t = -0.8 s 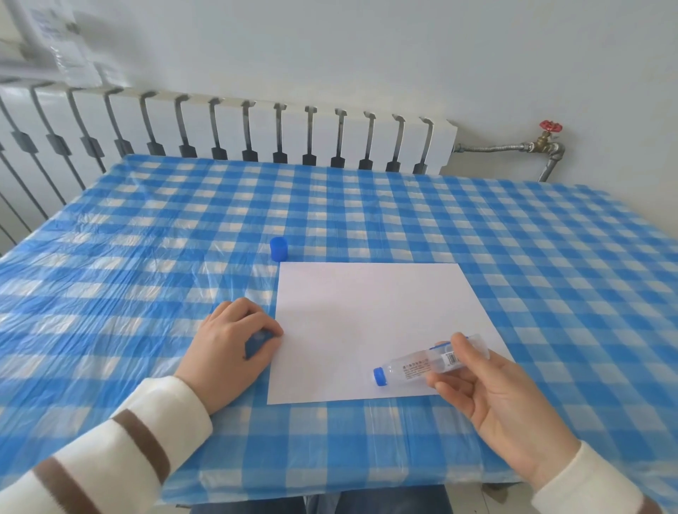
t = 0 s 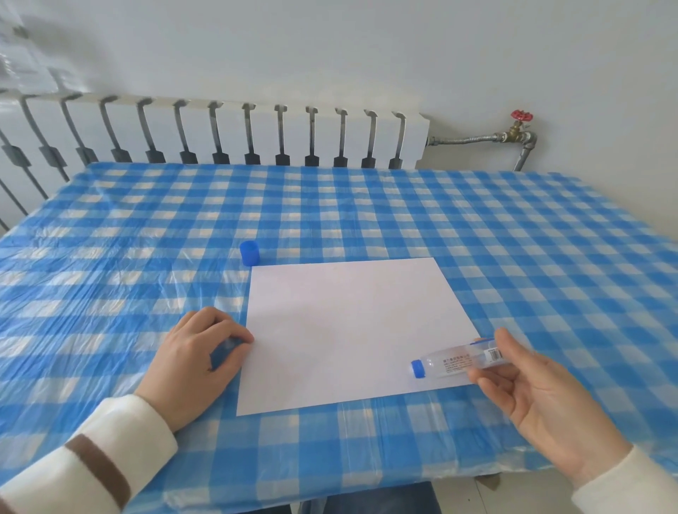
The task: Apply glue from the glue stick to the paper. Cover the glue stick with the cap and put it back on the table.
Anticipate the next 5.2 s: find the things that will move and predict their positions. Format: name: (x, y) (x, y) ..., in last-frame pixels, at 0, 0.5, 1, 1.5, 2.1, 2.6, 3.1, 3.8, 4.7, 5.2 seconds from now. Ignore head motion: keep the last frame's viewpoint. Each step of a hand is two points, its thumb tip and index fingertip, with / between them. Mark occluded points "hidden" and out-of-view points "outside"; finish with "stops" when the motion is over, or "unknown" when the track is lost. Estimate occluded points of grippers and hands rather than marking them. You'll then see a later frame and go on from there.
clear glue stick with blue tip: (466, 357) (524, 356) (548, 362) (533, 312) (385, 248) (289, 243) (252, 256) (218, 248) (218, 254) (222, 256)
blue glue stick cap: (250, 252) (250, 252) (250, 252) (250, 252) (250, 252) (250, 252) (250, 252) (250, 252) (258, 223) (263, 210)
left hand: (248, 342)/(249, 345) (244, 347)/(247, 346) (243, 353)/(248, 347) (256, 339)/(252, 343) (250, 280)/(268, 269) (279, 253)/(279, 242) (247, 245)/(262, 244) (225, 239)/(237, 238) (219, 235)/(231, 238) (223, 233)/(235, 240)
right hand: (496, 336)/(473, 345) (554, 335)/(535, 346) (577, 341)/(558, 353) (575, 295)/(538, 300) (413, 234)/(395, 243) (301, 245)/(287, 248) (263, 256)/(250, 261) (256, 249)/(255, 249) (248, 229)/(246, 212) (258, 211)/(254, 197)

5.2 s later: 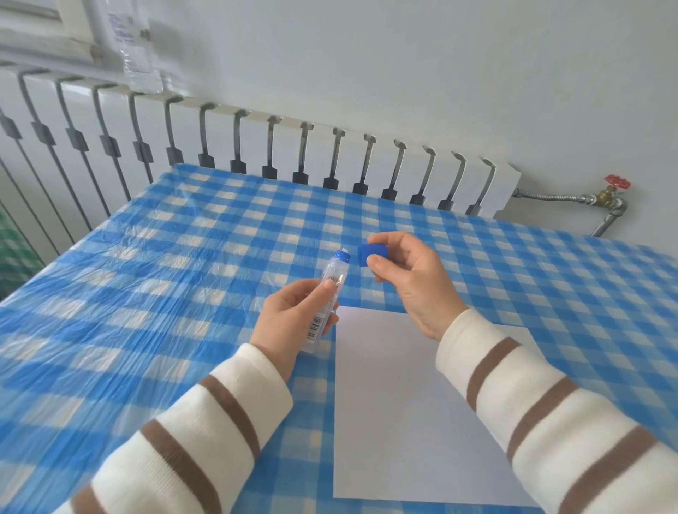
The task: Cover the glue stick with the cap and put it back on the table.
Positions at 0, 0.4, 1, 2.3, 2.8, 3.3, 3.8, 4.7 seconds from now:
clear glue stick with blue tip: (326, 299) (332, 308) (334, 310) (337, 309) (340, 307) (339, 305) (341, 287) (322, 284)
blue glue stick cap: (372, 254) (369, 256) (365, 264) (364, 266) (366, 269) (367, 266) (370, 253) (332, 249)
left hand: (334, 276)/(339, 282) (341, 280)/(350, 290) (339, 283)/(354, 291) (347, 294)/(355, 292) (348, 295)/(353, 286) (348, 297)/(354, 286) (346, 301)/(345, 278) (324, 293)/(318, 276)
right hand: (367, 255)/(367, 240) (372, 249)/(360, 226) (370, 260)/(354, 244) (372, 252)/(355, 249) (369, 250)/(360, 258) (372, 252)/(360, 255) (374, 239)/(366, 239) (343, 244)/(339, 231)

